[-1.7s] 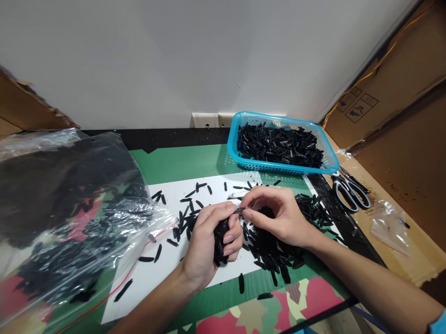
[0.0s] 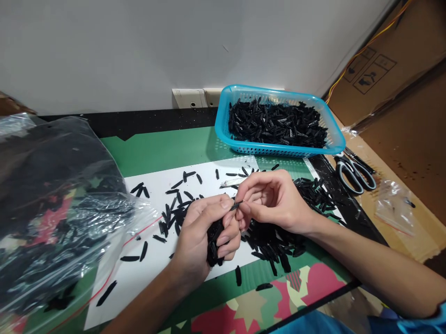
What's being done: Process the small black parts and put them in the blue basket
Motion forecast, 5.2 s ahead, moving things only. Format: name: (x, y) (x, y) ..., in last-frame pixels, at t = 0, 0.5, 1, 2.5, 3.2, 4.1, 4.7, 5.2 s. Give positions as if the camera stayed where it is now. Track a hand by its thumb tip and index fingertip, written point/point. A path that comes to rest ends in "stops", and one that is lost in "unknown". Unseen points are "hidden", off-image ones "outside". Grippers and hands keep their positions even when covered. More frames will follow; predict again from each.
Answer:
left hand: (236, 199)/(225, 226) (235, 200)/(224, 227) (228, 190)/(226, 225) (225, 192)/(230, 221) (229, 193)/(224, 226) (212, 187)/(221, 224) (218, 186)/(228, 213) (222, 191)/(222, 228)
right hand: (238, 226)/(239, 204) (241, 222)/(238, 205) (253, 200)/(254, 206) (234, 197)/(236, 197) (232, 193)/(240, 204) (254, 156)/(256, 139) (224, 221)/(223, 221) (235, 192)/(238, 200)

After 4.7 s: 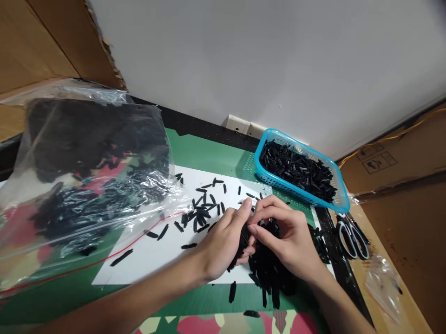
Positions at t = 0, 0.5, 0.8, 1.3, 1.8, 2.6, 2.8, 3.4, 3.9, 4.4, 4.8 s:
handful of small black parts: (241, 244) (235, 238) (235, 239) (231, 239) (231, 240) (234, 238) (230, 235) (230, 234) (230, 233) (228, 235) (230, 237)
left hand: (255, 197)/(249, 223) (253, 203)/(245, 233) (254, 211)/(245, 233) (248, 213)/(242, 234) (244, 207)/(241, 236) (252, 199)/(242, 234) (251, 206)/(239, 229) (250, 207)/(238, 226) (248, 206)/(236, 226) (243, 201)/(237, 228) (242, 196)/(245, 231)
right hand: (250, 227)/(248, 227) (263, 208)/(263, 215) (263, 207)/(261, 209) (303, 180)/(306, 172) (268, 203)/(263, 203) (260, 209)/(258, 213) (257, 213)/(260, 209) (259, 209)/(256, 211) (260, 212)/(257, 213) (304, 181)/(305, 174) (255, 216)/(248, 215)

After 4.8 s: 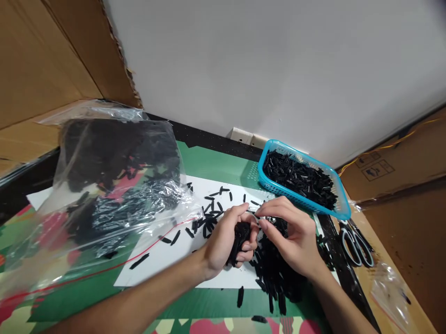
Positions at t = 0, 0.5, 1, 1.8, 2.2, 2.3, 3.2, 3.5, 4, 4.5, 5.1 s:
left hand: (249, 203)/(253, 236) (261, 204)/(255, 232) (256, 208)/(250, 232) (258, 203)/(250, 232) (257, 206)/(249, 232) (257, 207)/(249, 233) (256, 205)/(252, 224) (253, 205)/(248, 221) (261, 207)/(255, 234) (264, 205)/(252, 234) (258, 209)/(251, 233)
right hand: (262, 221)/(256, 220) (254, 228)/(250, 231) (263, 209)/(263, 218) (265, 210)/(261, 220) (285, 196)/(282, 198) (289, 188)/(287, 186) (256, 243)/(257, 243) (254, 237)/(256, 244) (271, 215)/(272, 222) (269, 221)/(265, 219) (269, 218)/(265, 218)

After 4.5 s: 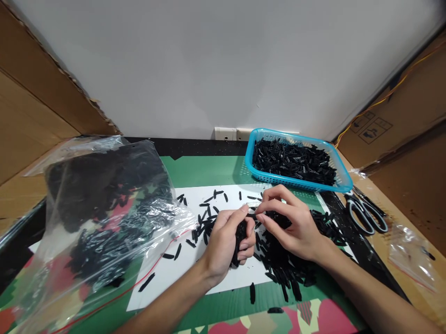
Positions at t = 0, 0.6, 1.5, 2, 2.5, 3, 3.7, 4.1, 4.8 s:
handful of small black parts: (240, 241) (239, 241) (245, 247) (248, 249) (248, 249) (238, 243) (238, 242) (232, 243) (241, 246)
small black part: (252, 214) (253, 213) (256, 219) (262, 220) (264, 220) (260, 209) hidden hidden hidden
left hand: (253, 202)/(248, 233) (250, 206)/(247, 232) (258, 212)/(250, 237) (264, 214)/(254, 240) (268, 216)/(253, 241) (255, 209)/(244, 231) (246, 199)/(258, 230) (235, 196)/(255, 223) (245, 200)/(250, 225)
right hand: (263, 216)/(257, 215) (262, 213)/(258, 214) (262, 220)/(262, 230) (267, 223)/(269, 236) (267, 235)/(270, 241) (265, 212)/(272, 223) (278, 193)/(278, 197) (290, 189)/(287, 189) (254, 231)/(247, 231)

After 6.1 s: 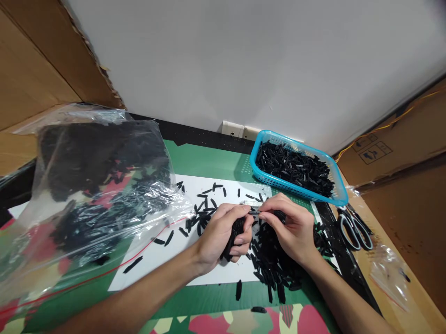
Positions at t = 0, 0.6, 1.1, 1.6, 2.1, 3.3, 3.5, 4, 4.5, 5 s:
handful of small black parts: (235, 238) (230, 235) (237, 238) (236, 239) (235, 239) (244, 244) (239, 241) (239, 241) (245, 246) (246, 245)
small black part: (254, 212) (265, 201) (260, 214) (259, 217) (259, 216) hidden hidden hidden hidden hidden
left hand: (251, 205)/(244, 229) (246, 203)/(242, 227) (259, 211)/(250, 233) (255, 213)/(246, 230) (254, 214)/(246, 231) (259, 207)/(256, 241) (258, 210)/(259, 240) (255, 211)/(250, 233) (264, 216)/(258, 240) (265, 216)/(255, 240)
right hand: (261, 214)/(260, 217) (272, 199)/(269, 204) (264, 213)/(264, 215) (261, 223)/(261, 217) (261, 223)/(262, 216) (261, 228)/(258, 229) (266, 213)/(265, 215) (263, 212)/(262, 215) (262, 221)/(263, 217) (263, 221)/(262, 216)

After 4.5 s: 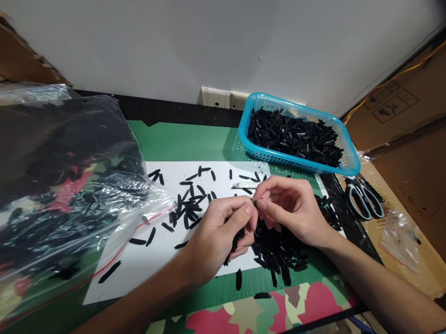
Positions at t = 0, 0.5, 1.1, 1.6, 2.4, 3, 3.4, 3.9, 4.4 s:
handful of small black parts: (236, 242) (236, 241) (233, 239) (228, 238) (233, 236) (229, 238) (226, 237) stops
left hand: (257, 204)/(252, 231) (258, 203)/(248, 233) (251, 201)/(248, 228) (247, 195)/(238, 223) (247, 187)/(251, 202) (250, 198)/(243, 220) (244, 194)/(238, 219) (244, 195)/(238, 215) (242, 195)/(238, 212)
right hand: (254, 211)/(256, 204) (255, 210)/(255, 203) (255, 210)/(254, 202) (260, 205)/(253, 202) (249, 230)/(246, 229) (253, 210)/(259, 203) (254, 207)/(256, 210) (260, 205)/(260, 206) (261, 205)/(259, 208)

